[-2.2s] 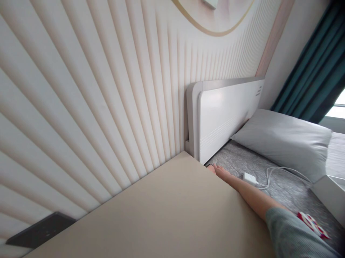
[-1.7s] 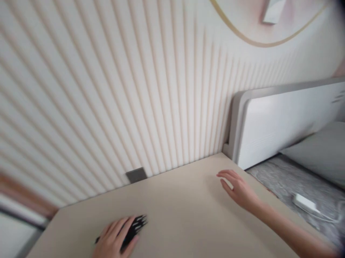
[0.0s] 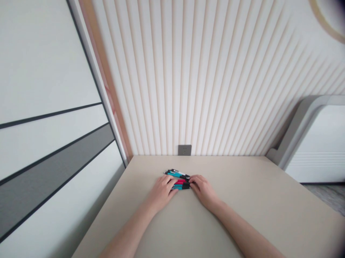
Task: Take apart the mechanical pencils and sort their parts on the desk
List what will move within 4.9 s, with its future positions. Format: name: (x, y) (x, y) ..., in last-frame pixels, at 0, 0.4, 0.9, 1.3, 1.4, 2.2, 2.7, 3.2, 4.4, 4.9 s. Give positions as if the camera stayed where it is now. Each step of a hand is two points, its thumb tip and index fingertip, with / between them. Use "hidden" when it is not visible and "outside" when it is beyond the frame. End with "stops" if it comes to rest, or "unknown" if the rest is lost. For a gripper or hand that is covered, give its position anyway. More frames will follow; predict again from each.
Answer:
black pen grip with metal tip: (187, 183) (189, 181) (190, 181) (192, 181) (192, 182) (193, 184) (192, 184) (194, 185) (199, 185) (204, 182)
left hand: (177, 189)/(180, 183) (176, 184)/(179, 182) (176, 182)/(179, 178) (178, 185)/(178, 184) (178, 186)/(178, 185) (177, 187)/(178, 184) (177, 187)/(178, 185) (179, 188)/(180, 186) (179, 187)/(180, 186) (175, 182)/(176, 180)
right hand: (192, 184)/(189, 184) (196, 181)/(192, 182) (195, 182)/(190, 183) (197, 181)/(197, 190) (198, 182)/(197, 190) (199, 184)/(196, 189) (199, 183)/(195, 189) (198, 188)/(195, 188) (199, 189)/(194, 186) (204, 186)/(199, 183)

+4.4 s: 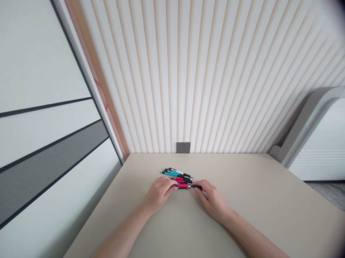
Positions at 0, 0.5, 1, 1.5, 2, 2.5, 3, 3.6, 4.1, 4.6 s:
red pen barrel: (180, 186) (177, 180) (179, 185) (176, 181) (179, 183) (183, 196) (183, 197) (186, 190) (192, 182) (191, 181)
black pen grip with metal tip: (197, 187) (202, 183) (199, 191) (204, 187) (197, 200) stops
white pen refill: hidden (193, 181) (191, 188) (191, 183) (184, 197) hidden hidden (185, 197) stops
left hand: (176, 188)/(177, 187) (172, 182)/(174, 180) (175, 187)/(177, 185) (171, 182)/(173, 180) (175, 186)/(176, 185) (181, 196)/(180, 194) (183, 193)/(182, 192) (180, 191)/(182, 184) (169, 188)/(174, 184) (174, 184)/(177, 181)
right hand: (197, 189)/(192, 186) (203, 186)/(198, 183) (197, 192)/(191, 188) (201, 188)/(197, 187) (194, 201)/(189, 198) (190, 203)/(186, 201) (189, 205)/(188, 206) (194, 196)/(192, 196) (199, 186)/(198, 188) (199, 184)/(198, 187)

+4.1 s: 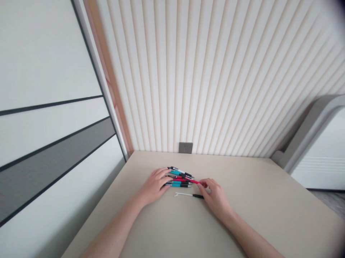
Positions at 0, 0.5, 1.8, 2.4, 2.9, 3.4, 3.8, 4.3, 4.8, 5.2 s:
red pen barrel: (192, 181) (191, 180) (192, 180) (195, 178) (194, 181) (190, 186) (190, 187) (189, 188) (211, 179) (197, 203)
small white plastic pen part: (176, 195) (176, 195) (176, 195) (176, 195) (177, 196) (179, 190) (177, 187) (175, 186) hidden hidden
left hand: (170, 186)/(175, 181) (175, 182)/(178, 179) (185, 188)/(186, 173) (176, 183)/(178, 181) (177, 196)/(174, 197) (179, 189)/(178, 191) (175, 184)/(174, 187) (173, 183)/(172, 186) (172, 184)/(170, 187) (172, 182)/(175, 182)
right hand: (199, 185)/(198, 187) (199, 184)/(198, 186) (196, 188)/(195, 191) (198, 187)/(196, 190) (199, 186)/(197, 187) (199, 187)/(197, 188) (199, 188)/(196, 189) (199, 188)/(196, 189) (216, 170)/(212, 170) (195, 186)/(194, 187)

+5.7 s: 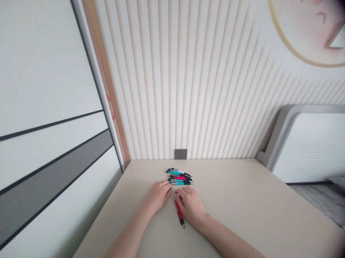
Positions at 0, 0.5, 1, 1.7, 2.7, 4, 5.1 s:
bunch of pens: (180, 177) (177, 176) (179, 173) (193, 165) (190, 165) (194, 165) (194, 165)
red pen barrel: (180, 213) (179, 213) (179, 213) (179, 213) (179, 213) (182, 193) (180, 199)
black pen grip with metal tip: (195, 196) (195, 196) (195, 196) (195, 196) (195, 196) (203, 194) (202, 200)
white pen refill: (184, 193) (184, 193) (184, 193) (184, 193) (184, 193) (195, 191) (177, 194)
left hand: (171, 190)/(171, 193) (170, 190)/(170, 194) (170, 191)/(171, 194) (171, 191)/(171, 194) (171, 191)/(171, 194) (184, 205)/(186, 201) (178, 191)/(179, 192)
right hand: (178, 194)/(176, 196) (181, 184)/(178, 176) (181, 177)/(179, 173) (200, 168)/(194, 163) (194, 168)/(191, 161) (201, 191)/(196, 189) (199, 199)/(194, 197)

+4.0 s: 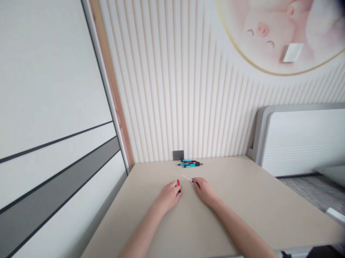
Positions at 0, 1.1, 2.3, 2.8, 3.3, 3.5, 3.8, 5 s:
white pen refill: (187, 178) (173, 181) (188, 191) (203, 183) (185, 195) (185, 191) stops
left hand: (181, 194)/(182, 191) (174, 180)/(176, 183) (187, 197)/(193, 191) (182, 196)/(185, 195) (181, 197)/(184, 194) (182, 197)/(184, 193) (188, 204)/(189, 197) (165, 188)/(170, 188)
right hand: (195, 183)/(191, 182) (193, 188)/(188, 187) (191, 182)/(188, 188) (202, 174)/(202, 180) (186, 182)/(185, 182) (196, 183)/(194, 183) (194, 191)/(192, 190) (197, 179)/(196, 181)

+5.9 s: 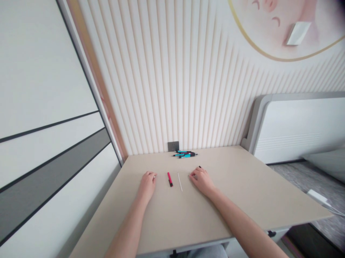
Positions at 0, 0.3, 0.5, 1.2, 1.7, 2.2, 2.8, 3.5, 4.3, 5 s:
small metal spring: (184, 186) (184, 186) (184, 186) (184, 186) (184, 186) (184, 186) (184, 186) (189, 175) (185, 175) (185, 175)
small white plastic pen part: (155, 175) (158, 176) (159, 176) hidden hidden hidden hidden hidden (193, 171) hidden
left hand: (154, 177)/(158, 176) (155, 177)/(158, 178) (157, 177)/(162, 177) (179, 180)/(177, 177) (172, 181)/(174, 177) (173, 183)/(175, 179) (183, 188)/(185, 189) (181, 188)/(185, 188) (181, 188)/(185, 188) (181, 189)/(186, 185)
right hand: (192, 176)/(192, 178) (190, 176)/(191, 179) (189, 175)/(190, 176) (179, 182)/(176, 181) (195, 169)/(192, 168) (195, 171)/(192, 171) (194, 174)/(192, 173) (191, 177)/(189, 177) (199, 169)/(199, 169) (192, 172)/(194, 174)

